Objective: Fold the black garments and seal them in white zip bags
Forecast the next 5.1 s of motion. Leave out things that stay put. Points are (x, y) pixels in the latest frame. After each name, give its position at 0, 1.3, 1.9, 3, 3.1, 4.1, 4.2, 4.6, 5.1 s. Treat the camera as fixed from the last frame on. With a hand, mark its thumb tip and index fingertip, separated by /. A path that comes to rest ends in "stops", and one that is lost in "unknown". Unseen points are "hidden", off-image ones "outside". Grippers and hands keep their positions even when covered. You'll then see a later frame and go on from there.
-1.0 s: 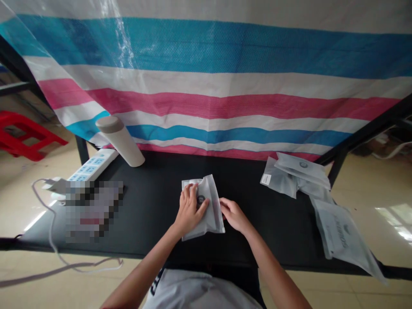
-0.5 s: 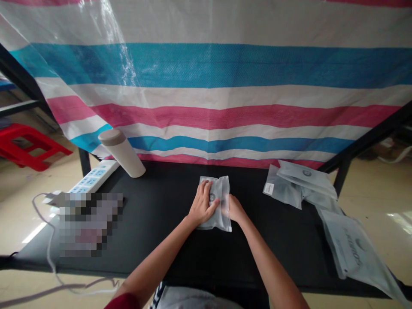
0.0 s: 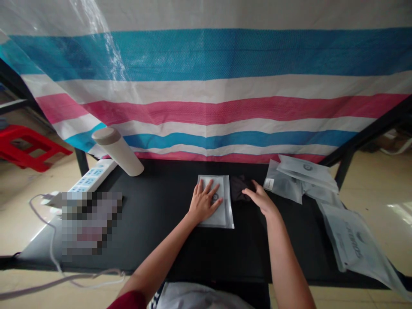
white zip bag: (216, 202) (212, 228) stops
black garment: (241, 188) (211, 188) (209, 190) (210, 194) (211, 194) (207, 198) (205, 197) (205, 197) (209, 195)
left hand: (222, 200)/(220, 184) (187, 191)/(192, 181) (193, 188)/(192, 175) (197, 190)/(201, 191) (198, 192)/(200, 192) (172, 177)/(174, 179) unknown
right hand: (242, 189)/(242, 184) (235, 191)/(234, 192) (232, 194)/(231, 182) (241, 190)/(238, 187) (244, 189)/(240, 185) (249, 183)/(244, 175) (249, 181)/(244, 176) (232, 187)/(231, 184) (233, 187)/(233, 181)

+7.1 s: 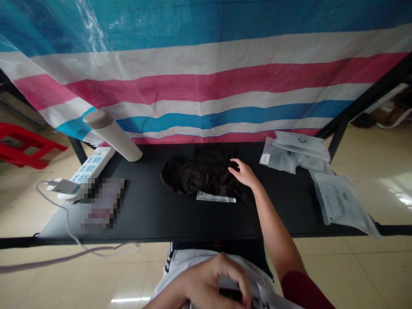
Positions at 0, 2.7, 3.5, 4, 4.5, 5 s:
black garment: (203, 174) (203, 174) (203, 174) (206, 173) (216, 162) (218, 171)

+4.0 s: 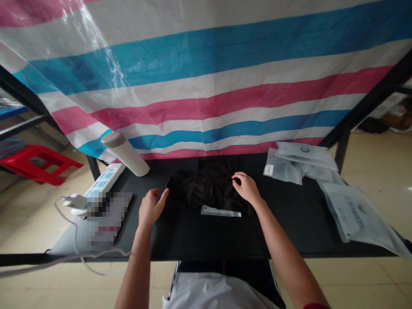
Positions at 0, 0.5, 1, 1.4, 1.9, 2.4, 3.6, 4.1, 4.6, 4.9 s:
black garment: (209, 185) (219, 174) (222, 184) (221, 186) (217, 183) (214, 180) (217, 190) (215, 186) (216, 182) (217, 180)
left hand: (170, 191)/(166, 193) (227, 182)/(229, 178) (211, 196)/(213, 188) (193, 215)/(201, 199) (194, 191)/(196, 189) (193, 176)/(190, 175) (190, 192)/(194, 195) (203, 211)/(209, 205) (210, 208)/(218, 198) (215, 193)/(216, 187)
right hand: (235, 180)/(231, 179) (234, 180)/(231, 179) (234, 180)/(231, 178) (246, 215)/(243, 203) (248, 191)/(244, 189) (238, 174)/(237, 171) (246, 182)/(241, 184) (240, 177)/(230, 171) (220, 213)/(215, 190) (216, 199)/(218, 191)

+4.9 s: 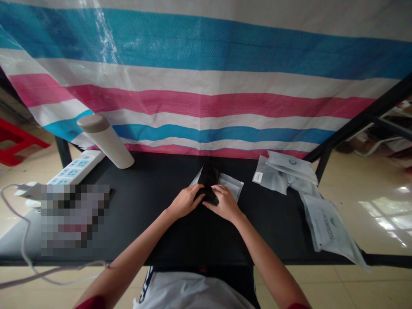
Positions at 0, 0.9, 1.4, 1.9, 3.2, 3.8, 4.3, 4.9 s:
white zip bag: (224, 185) (224, 185) (224, 185) (207, 203) (194, 184) (197, 167) (205, 173) (200, 171)
black garment: (208, 182) (206, 178) (207, 177) (211, 176) (225, 180) (214, 188) (219, 193) (216, 186)
left hand: (204, 196)/(206, 190) (201, 181)/(199, 173) (203, 186)/(204, 177) (213, 199)/(214, 191) (206, 197)/(207, 195) (202, 182)/(204, 185) (199, 181)/(203, 180) (198, 191)/(207, 172)
right hand: (204, 202)/(207, 193) (207, 198)/(203, 189) (214, 176)/(214, 174) (214, 178)/(220, 168) (231, 184)/(227, 172) (218, 186)/(215, 181) (229, 194)/(220, 180) (224, 186)/(217, 179)

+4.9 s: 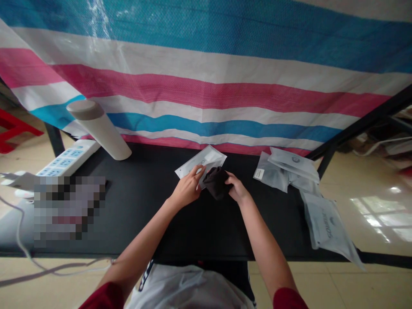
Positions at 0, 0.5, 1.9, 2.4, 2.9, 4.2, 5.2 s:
white zip bag: (202, 166) (196, 172) (192, 174) (218, 194) (215, 190) (290, 215) (290, 215)
white zip bag: (327, 225) (327, 225) (327, 225) (327, 225) (327, 225) (360, 231) (198, 212)
left hand: (198, 186)/(208, 167) (207, 193)/(213, 170) (210, 186)/(211, 189) (234, 223)/(237, 226) (232, 219)/(232, 220) (215, 188)/(215, 190) (197, 178)/(196, 181)
right hand: (225, 182)/(218, 174) (213, 173)/(213, 172) (210, 182)/(215, 180) (230, 169)/(233, 171) (219, 178)/(221, 182) (351, 230)/(380, 224) (197, 176)/(200, 183)

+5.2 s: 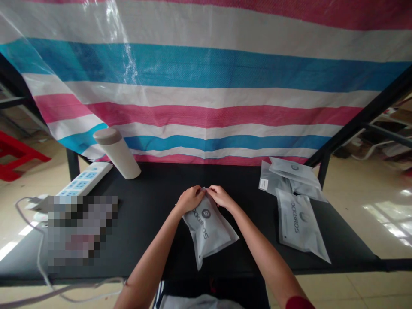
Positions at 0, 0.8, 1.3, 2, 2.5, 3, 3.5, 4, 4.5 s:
white zip bag: (209, 226) (191, 202) (202, 215) (194, 199) (211, 222) (213, 197) (218, 198) (216, 205) (216, 205)
black garment: hidden hidden hidden hidden hidden hidden (239, 183) (215, 191) (213, 187)
left hand: (205, 191)/(203, 195) (180, 176)/(180, 180) (200, 184)/(200, 187) (179, 176)/(180, 177) (209, 189)/(209, 192) (206, 185)/(205, 177) (215, 199)/(211, 185) (200, 185)/(191, 175) (192, 178)/(188, 182)
right hand: (205, 189)/(207, 196) (211, 195)/(210, 199) (207, 197)/(205, 196) (215, 192)/(216, 194) (209, 203)/(209, 207) (211, 195)/(209, 193) (239, 178)/(239, 178) (232, 179)/(231, 184) (237, 180)/(237, 185)

